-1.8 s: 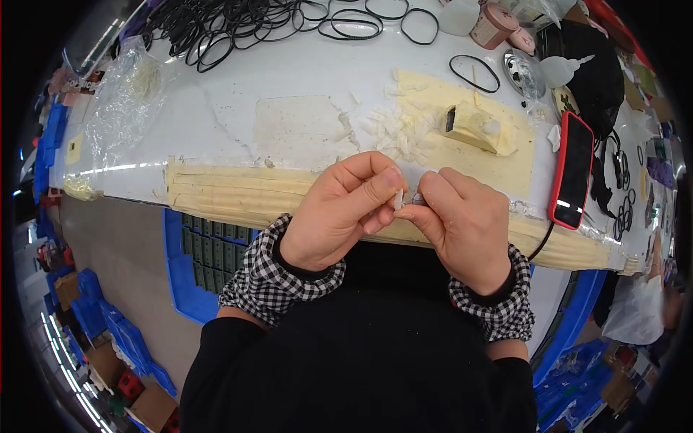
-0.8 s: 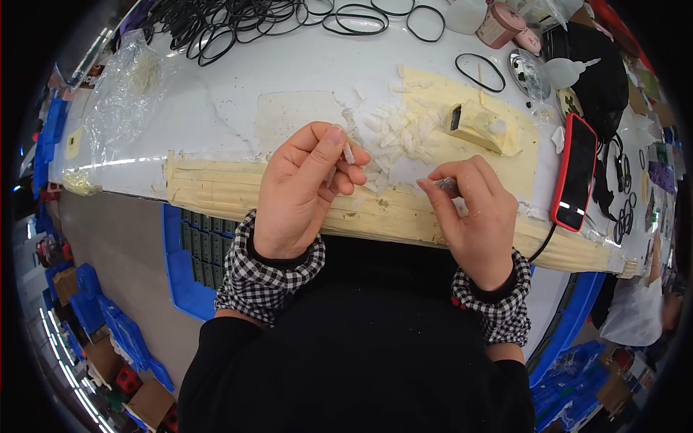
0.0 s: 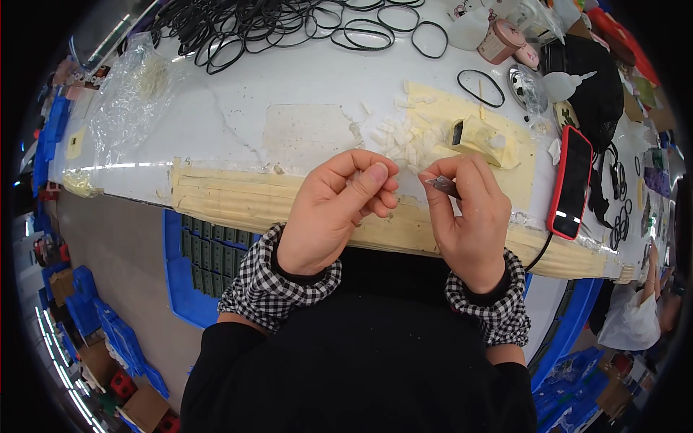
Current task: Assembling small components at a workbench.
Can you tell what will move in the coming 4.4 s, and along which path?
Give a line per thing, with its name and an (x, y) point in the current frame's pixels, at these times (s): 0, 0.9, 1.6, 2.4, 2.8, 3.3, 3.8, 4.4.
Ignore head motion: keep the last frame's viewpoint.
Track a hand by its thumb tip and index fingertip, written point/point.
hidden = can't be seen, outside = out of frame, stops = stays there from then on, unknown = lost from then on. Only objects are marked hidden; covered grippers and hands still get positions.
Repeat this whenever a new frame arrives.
small metal blade: (444, 186) (427, 209) (426, 202) (425, 205) (423, 206) (426, 201) (452, 187) (428, 169)
small white plastic piece: hidden (408, 202) (410, 205) (409, 207) (409, 206) (410, 204) (396, 189) hidden
left hand: (375, 164)/(393, 170) (397, 180)/(410, 187) (400, 185)/(412, 192) (399, 185)/(410, 192) (398, 186)/(408, 192) (399, 185)/(409, 191) (385, 171)/(396, 175) (349, 156)/(372, 149)
right hand: (432, 187)/(436, 177) (404, 222)/(427, 206) (407, 214)/(441, 202) (406, 216)/(441, 208) (405, 217)/(439, 205) (406, 212)/(441, 201) (423, 200)/(451, 188) (421, 174)/(433, 169)

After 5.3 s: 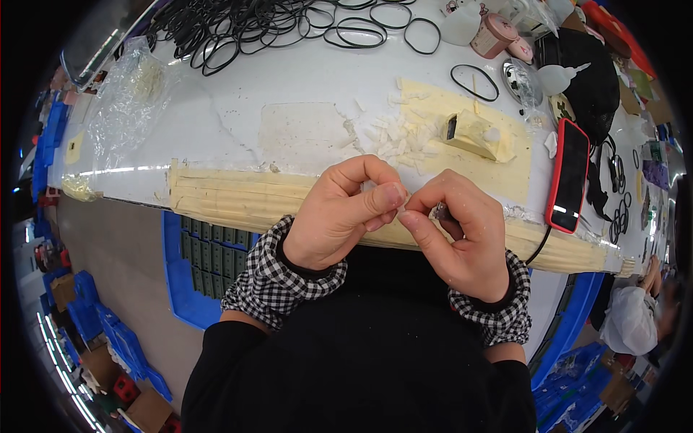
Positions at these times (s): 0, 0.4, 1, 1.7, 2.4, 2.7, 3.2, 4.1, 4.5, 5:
small metal blade: (441, 212) (433, 217) (416, 203) (413, 208) (413, 206) (412, 209) (460, 174) (443, 187) (436, 185) (419, 198)
handful of small white plastic pieces: hidden hidden hidden hidden hidden hidden hidden (375, 202) (376, 207) (370, 217)
small white plastic piece: (402, 206) (400, 201) (398, 207) (395, 209) (395, 210) (395, 210) (374, 179) hidden hidden hidden
left hand: (390, 187)/(394, 192) (388, 172)/(397, 195) (391, 171)/(393, 202) (391, 173)/(388, 203) (391, 178)/(391, 205) (391, 180)/(391, 207) (365, 155)/(368, 176) (381, 159)/(402, 169) (386, 164)/(396, 187) (393, 177)/(391, 200)
right hand: (411, 217)/(416, 208) (398, 219)/(415, 211) (390, 221)/(426, 205) (391, 224)/(430, 207) (390, 223)/(431, 209) (390, 224)/(430, 211) (445, 176)/(457, 173) (428, 186)/(437, 173) (404, 209)/(428, 186) (396, 214)/(424, 200)

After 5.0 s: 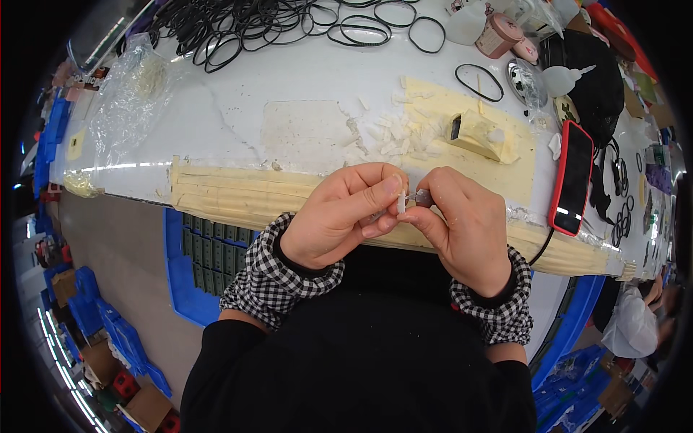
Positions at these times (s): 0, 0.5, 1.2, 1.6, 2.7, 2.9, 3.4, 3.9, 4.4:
small metal blade: (421, 198) (421, 200) (418, 207) (424, 157) (461, 186) (462, 191) (443, 224) (431, 193) (427, 197)
handful of small white plastic pieces: (371, 218) hidden hidden (334, 175) hidden hidden hidden hidden hidden
small white plastic piece: hidden hidden hidden hidden (416, 162) (410, 172) (411, 174) (413, 200) (412, 202)
left hand: (396, 177)/(393, 200) (397, 175)/(398, 202) (390, 179)/(390, 206) (331, 145)/(351, 141) (399, 155)/(410, 158) (398, 154)/(408, 157) (400, 155)/(411, 163) (408, 178)/(417, 188) (408, 179)/(414, 190)
right hand: (398, 215)/(427, 201) (398, 216)/(429, 203) (398, 222)/(427, 207) (427, 168)/(431, 154) (425, 175)/(432, 168) (438, 171)/(441, 161) (425, 188)/(432, 171) (410, 212)/(437, 198) (407, 217)/(435, 201)

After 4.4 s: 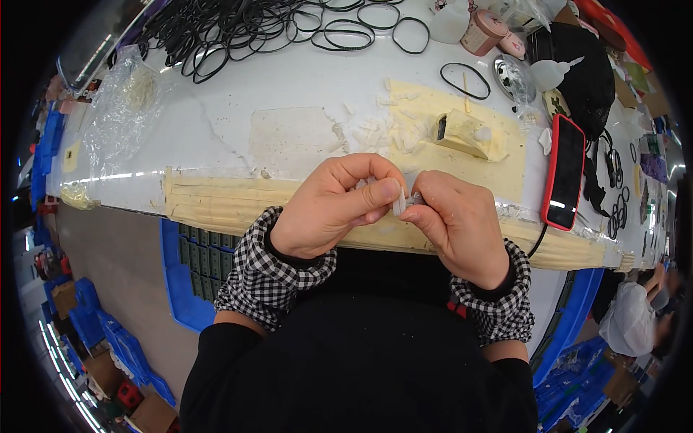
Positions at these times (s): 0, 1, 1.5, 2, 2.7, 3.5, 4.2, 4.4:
small metal blade: (415, 199) (423, 222) (438, 206) (418, 191) (417, 198) (414, 197) (390, 226) (432, 201)
handful of small white plastic pieces: hidden (373, 193) (372, 200) (371, 209) hidden hidden (322, 180) (346, 194)
small white plastic piece: (398, 205) (390, 170) hidden hidden hidden hidden hidden hidden
small white plastic piece: hidden (385, 192) (405, 176) (400, 194) (398, 201) (395, 202) hidden hidden
left hand: (393, 182)/(400, 192) (377, 152)/(396, 164) (387, 152)/(399, 166) (391, 161)/(394, 188) (395, 168)/(393, 196) (396, 171)/(389, 197) (318, 133)/(343, 143) (352, 153)/(375, 164)
right hand: (395, 220)/(423, 202) (411, 211)/(409, 193) (417, 188)/(423, 177) (393, 210)/(426, 191) (394, 215)/(435, 201) (395, 213)/(435, 202) (406, 229)/(402, 219) (416, 207)/(422, 195)

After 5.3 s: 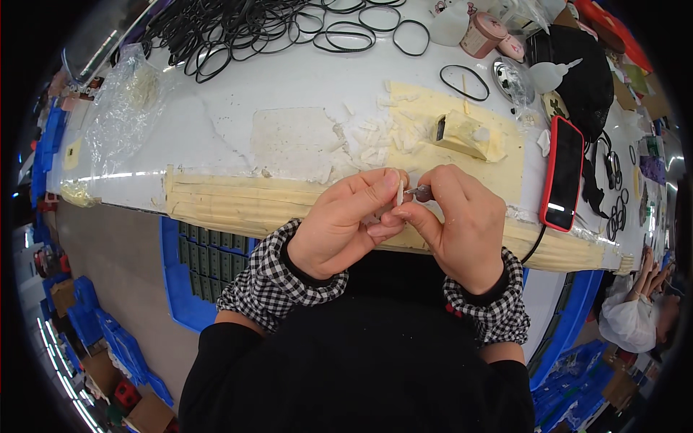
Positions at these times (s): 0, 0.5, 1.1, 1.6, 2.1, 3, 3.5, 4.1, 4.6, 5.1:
small metal blade: (419, 193) (416, 197) (415, 199) (415, 201) (405, 183) (436, 194) (414, 197) (414, 201) (413, 200) (435, 179)
handful of small white plastic pieces: (375, 216) (373, 221) (373, 221) (373, 223) (320, 173) (348, 197) (364, 212) (358, 215) (348, 200) (338, 187)
small white plastic piece: hidden hidden hidden hidden hidden (400, 185) (396, 201) (395, 205) (393, 205) hidden
left hand: (390, 166)/(404, 196) (392, 171)/(404, 196) (390, 172)/(400, 197) (392, 174)/(402, 199) (315, 138)/(338, 136) (382, 171)/(394, 179) (385, 181)/(393, 196) (386, 184)/(390, 197) (386, 183)/(387, 196) (343, 152)/(361, 154)
right hand: (392, 210)/(428, 191) (391, 215)/(423, 198) (391, 217)/(423, 199) (391, 216)/(423, 200) (416, 190)/(409, 174) (402, 202)/(415, 186) (390, 216)/(422, 200) (392, 218)/(422, 204) (389, 218)/(424, 204) (438, 181)/(435, 168)

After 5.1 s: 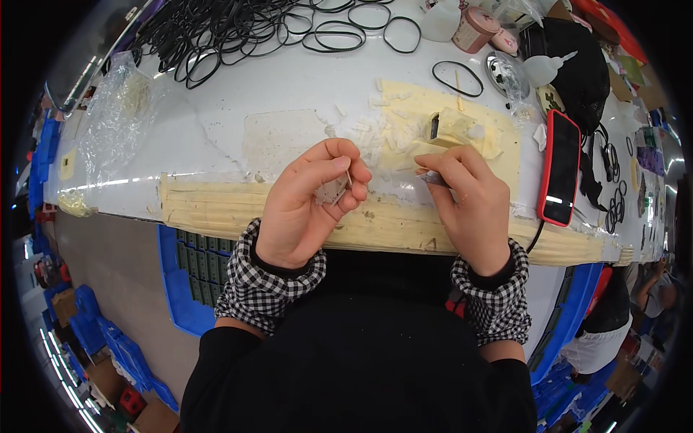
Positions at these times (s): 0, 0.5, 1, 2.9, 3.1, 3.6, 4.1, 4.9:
small metal blade: (431, 178) (411, 175) (411, 226) (401, 196) (402, 195) (405, 176) (405, 169) (412, 205)
handful of small white plastic pieces: (331, 189) (341, 198) hidden hidden hidden (316, 181) (317, 184) hidden
left hand: (335, 154)/(354, 155) (354, 160)/(370, 156) (377, 171)/(392, 179) (376, 172)/(388, 185) (375, 174)/(388, 186) (307, 146)/(333, 141) (314, 145)/(336, 143) (372, 164)/(389, 168)
right hand: (434, 180)/(430, 167) (422, 178)/(420, 166) (401, 203)/(406, 190) (382, 211)/(419, 197) (382, 212)/(420, 199) (399, 186)/(412, 179) (408, 176)/(411, 167) (395, 189)/(400, 175)

